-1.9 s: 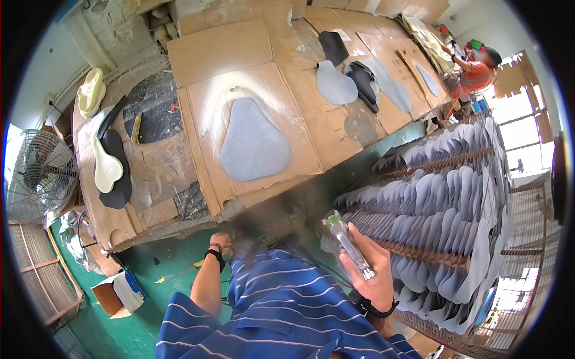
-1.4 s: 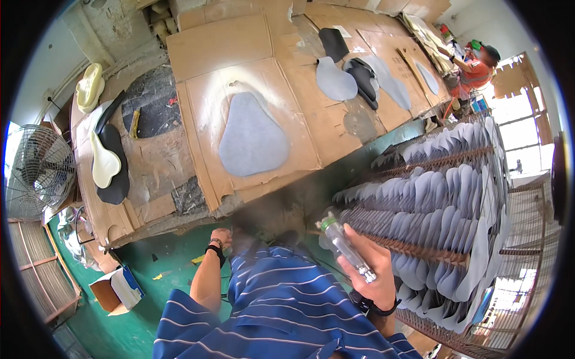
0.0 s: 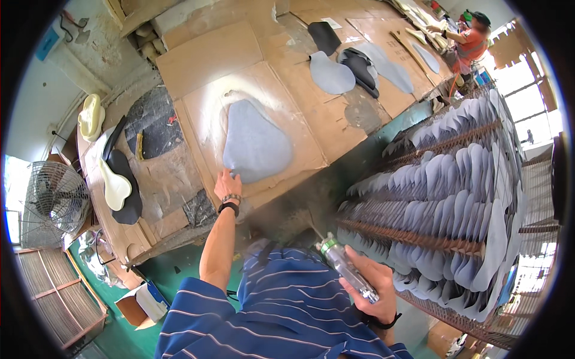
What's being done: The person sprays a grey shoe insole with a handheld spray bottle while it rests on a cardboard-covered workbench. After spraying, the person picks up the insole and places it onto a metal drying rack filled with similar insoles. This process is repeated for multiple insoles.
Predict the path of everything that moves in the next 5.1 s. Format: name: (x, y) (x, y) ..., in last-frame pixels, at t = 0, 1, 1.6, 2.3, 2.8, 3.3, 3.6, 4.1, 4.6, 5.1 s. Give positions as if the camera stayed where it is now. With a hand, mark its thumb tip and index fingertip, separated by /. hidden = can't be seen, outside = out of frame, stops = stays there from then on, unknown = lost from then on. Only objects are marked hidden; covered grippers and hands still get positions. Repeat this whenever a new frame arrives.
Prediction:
metal spray gun: (347, 268) (366, 270) (365, 276) (377, 276) (387, 270) (363, 262) (355, 266) (365, 253) (337, 254) (344, 234)
grey insole: (254, 144) (410, 84) (524, 136) (503, 179) stops
left hand: (236, 177)/(230, 171) (310, 47)/(312, 17) (506, 62)/(507, 64) (478, 121)/(473, 129) (295, 196)/(292, 197) (235, 250)/(235, 250) (235, 237)/(235, 236) (238, 237)/(239, 236) stops
right hand: (344, 282)/(349, 249) (359, 281)/(374, 260) (360, 282)/(373, 268) (372, 281)/(381, 270) (379, 282)/(396, 256) (359, 273)/(365, 245) (353, 278)/(355, 250) (361, 265)/(369, 235) (336, 266)/(335, 236) (341, 245)/(346, 213)

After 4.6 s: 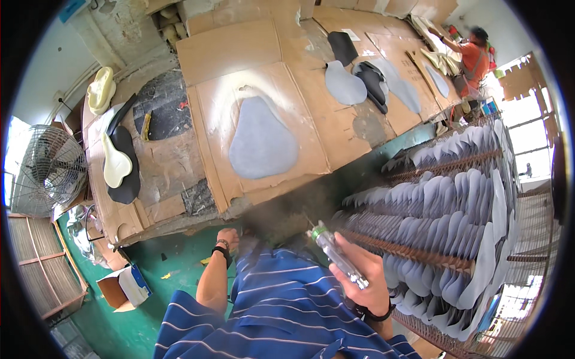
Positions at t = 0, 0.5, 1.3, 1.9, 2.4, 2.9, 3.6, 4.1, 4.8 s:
metal spray gun: (338, 256) (346, 237) (351, 261) (357, 260) (366, 274) (357, 275) (366, 291) (357, 284) hidden
grey insole: (261, 141) (261, 141) (261, 141) (261, 141) (262, 142) (265, 127) (425, 92) (516, 128) (516, 190)
left hand: (235, 230)/(234, 229) (233, 233)/(233, 232) (234, 234)/(235, 234) (238, 230)/(239, 230) (239, 169)/(233, 164) (239, 131)/(233, 123) (393, 32)/(396, 31) (514, 76)/(514, 79) (511, 145)/(503, 147)
right hand: (335, 267)/(338, 237) (342, 248)/(351, 216) (349, 269)/(354, 240) (352, 271)/(361, 244) (359, 284)/(370, 257) (349, 284)/(362, 263) (359, 299)/(372, 286) (353, 290)/(362, 285) (348, 271)/(351, 270)

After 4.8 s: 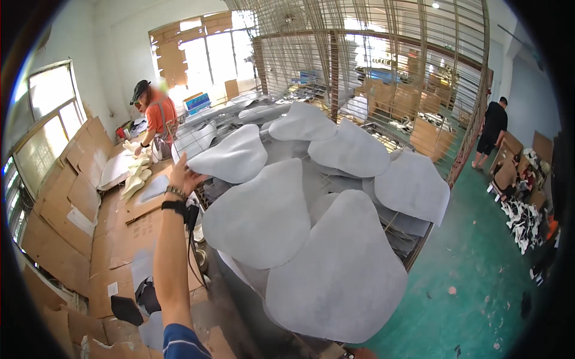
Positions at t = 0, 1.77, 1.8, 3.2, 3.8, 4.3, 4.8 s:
left hand: (185, 153)/(193, 158) outside outside outside stops
right hand: (343, 357)/(344, 349) outside outside outside outside outside outside

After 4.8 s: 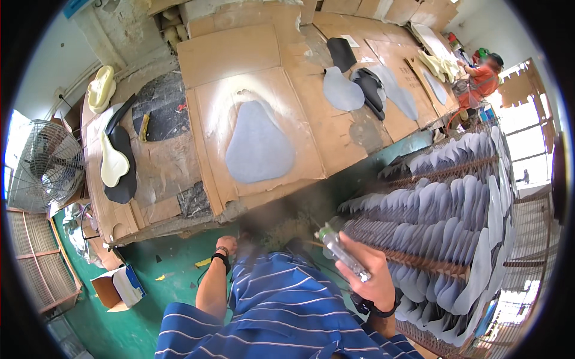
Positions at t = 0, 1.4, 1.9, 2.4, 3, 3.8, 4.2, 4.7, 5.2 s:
metal spray gun: (343, 254) (340, 277) (345, 266) (355, 271) (347, 290) hidden hidden hidden (359, 268)
grey insole: (259, 145) (259, 145) (262, 143) (302, 94) (435, 104) (531, 165) (516, 209) stops
left hand: (234, 238)/(234, 238) (236, 173)/(229, 166) (237, 167)/(232, 158) (274, 80)/(276, 72) (413, 52)/(413, 40) (543, 145)/(544, 148) (515, 188)/(518, 176) (510, 155)/(512, 151) (345, 171)/(341, 161)
right hand: (342, 263)/(345, 233) (336, 293)/(343, 257) (335, 276)/(351, 247) (349, 281)/(362, 260) (343, 294)/(353, 287) (336, 256)/(335, 259) (345, 254)/(344, 256) (333, 271)/(334, 269) (355, 275)/(361, 261)

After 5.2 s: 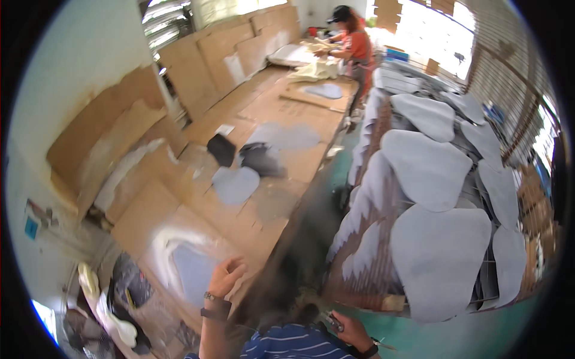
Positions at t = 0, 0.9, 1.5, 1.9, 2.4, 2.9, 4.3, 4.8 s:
metal spray gun: (332, 321) (234, 335) (234, 336) (256, 332) (223, 334) (237, 327) (245, 338) (249, 352)
left hand: (243, 268)/(242, 259) (236, 349)/(238, 348) (238, 345)/(240, 345) (239, 346)/(241, 345) (240, 346)/(241, 345) (238, 344)/(239, 344) (242, 342)/(245, 343) (238, 338)/(240, 339)
right hand: (331, 329)/(332, 314) (240, 344)/(224, 321) (240, 343)/(224, 321) (258, 341)/(249, 319) (230, 340)/(211, 320) (243, 334)/(228, 314) (249, 344)/(236, 322) (251, 357)/(245, 336)

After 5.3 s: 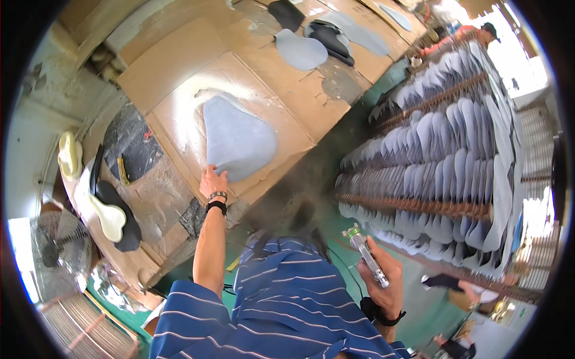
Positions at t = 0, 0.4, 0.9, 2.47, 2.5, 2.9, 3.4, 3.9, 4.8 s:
metal spray gun: (367, 257) (357, 260) (369, 233) hidden hidden hidden hidden hidden hidden
grey insole: (237, 140) (241, 126) (307, 44) (519, 66) (519, 66) (523, 86) (513, 99) stops
left hand: (224, 174)/(213, 168) (213, 154)/(214, 155) (245, 43)/(250, 33) unknown
right hand: (359, 268)/(370, 239) (349, 269)/(361, 247) (365, 240)/(373, 227) (361, 209)/(364, 210) (364, 207)/(366, 208) (385, 196)/(386, 199) (387, 194)/(387, 197) (376, 198)/(377, 200) (338, 248)/(341, 244)

